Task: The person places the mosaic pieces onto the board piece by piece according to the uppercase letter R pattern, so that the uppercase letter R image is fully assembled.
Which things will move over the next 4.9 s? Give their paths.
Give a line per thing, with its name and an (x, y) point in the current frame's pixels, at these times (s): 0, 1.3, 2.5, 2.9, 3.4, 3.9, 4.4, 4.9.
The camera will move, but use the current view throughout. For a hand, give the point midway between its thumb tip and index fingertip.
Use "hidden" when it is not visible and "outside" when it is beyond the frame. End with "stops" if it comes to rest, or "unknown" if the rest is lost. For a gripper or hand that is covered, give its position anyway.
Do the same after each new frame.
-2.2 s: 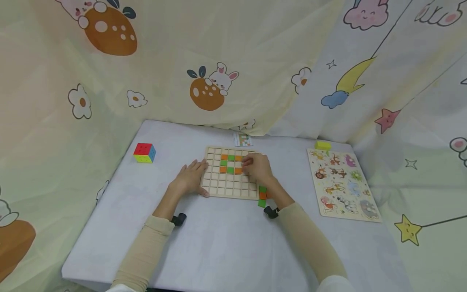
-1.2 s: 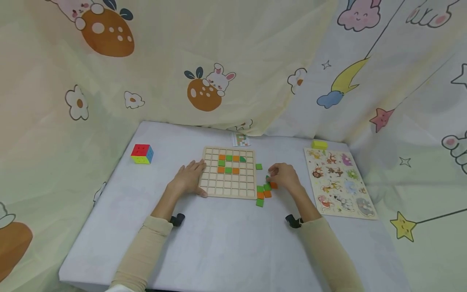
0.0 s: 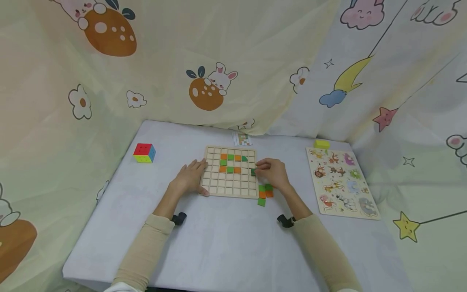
dark green triangle tile: (253, 172) (244, 171) stops
green square tile: (260, 166) (260, 166) (260, 166) (261, 166) (257, 163) (247, 163) stops
right hand: (258, 169) (247, 166) (265, 164) (265, 163) (261, 159) (250, 159) (248, 162) (252, 161)

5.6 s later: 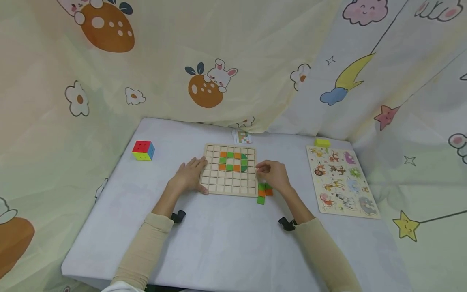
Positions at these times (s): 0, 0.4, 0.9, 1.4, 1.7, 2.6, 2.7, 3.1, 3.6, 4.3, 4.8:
green square tile: (261, 186) (261, 186) (261, 187) (252, 181) (243, 175) (223, 172) stops
right hand: (259, 171) (261, 186) (260, 186) (254, 176) (243, 173) (226, 168) (225, 168) (223, 171) (229, 168) (253, 167) (273, 177)

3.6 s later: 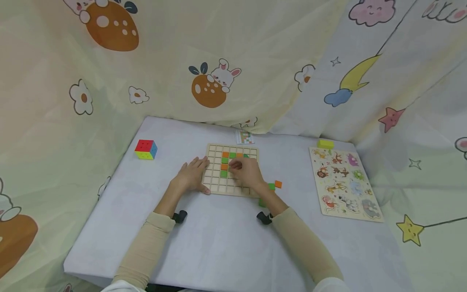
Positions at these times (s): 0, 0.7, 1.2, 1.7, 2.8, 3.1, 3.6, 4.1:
orange square tile: (278, 184) (278, 184) (278, 184) (278, 184) (255, 171) (247, 171) (236, 173) (231, 175)
right hand: (231, 168) (255, 168) (275, 178) (280, 183) (257, 169) (249, 169) (237, 171) (233, 171)

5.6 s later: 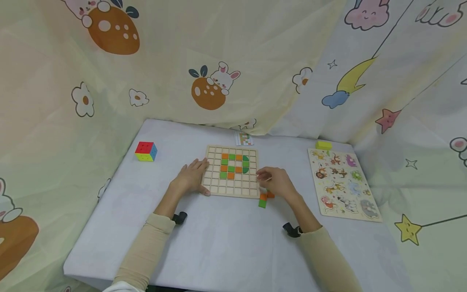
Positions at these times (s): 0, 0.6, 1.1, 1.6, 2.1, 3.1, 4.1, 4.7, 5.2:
orange square tile: (271, 195) (271, 195) (270, 197) (270, 197) (256, 182) (225, 180) (222, 182) stops
right hand: (261, 179) (269, 190) (271, 195) (271, 196) (258, 180) (227, 176) (227, 180) (248, 178) (268, 186)

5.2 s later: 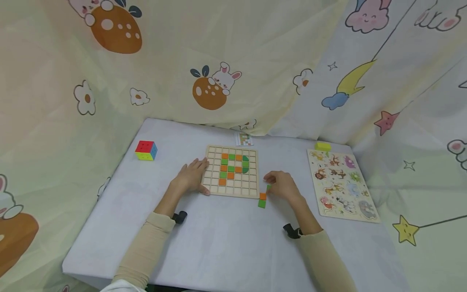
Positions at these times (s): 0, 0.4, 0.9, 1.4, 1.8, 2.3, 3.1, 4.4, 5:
green square tile: (269, 188) (269, 189) (262, 181) (243, 180) (227, 184) (221, 189) stops
green square tile: (262, 204) (262, 204) (262, 204) (262, 204) (262, 204) hidden hidden (261, 204) (258, 194)
right hand: (268, 187) (270, 189) (263, 182) (246, 178) (230, 180) (224, 185) (233, 184) (262, 203) (259, 193)

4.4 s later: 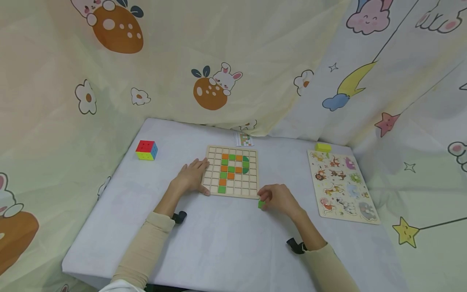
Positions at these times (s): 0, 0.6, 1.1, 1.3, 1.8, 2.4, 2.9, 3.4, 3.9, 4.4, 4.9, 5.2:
green square tile: (261, 204) (258, 194) (248, 184) (243, 184) (238, 183) stops
right hand: (262, 204) (259, 193) (250, 179) (245, 178) (240, 177) (241, 179) (248, 179) (261, 185) (264, 194) (264, 194) (265, 191) (264, 187)

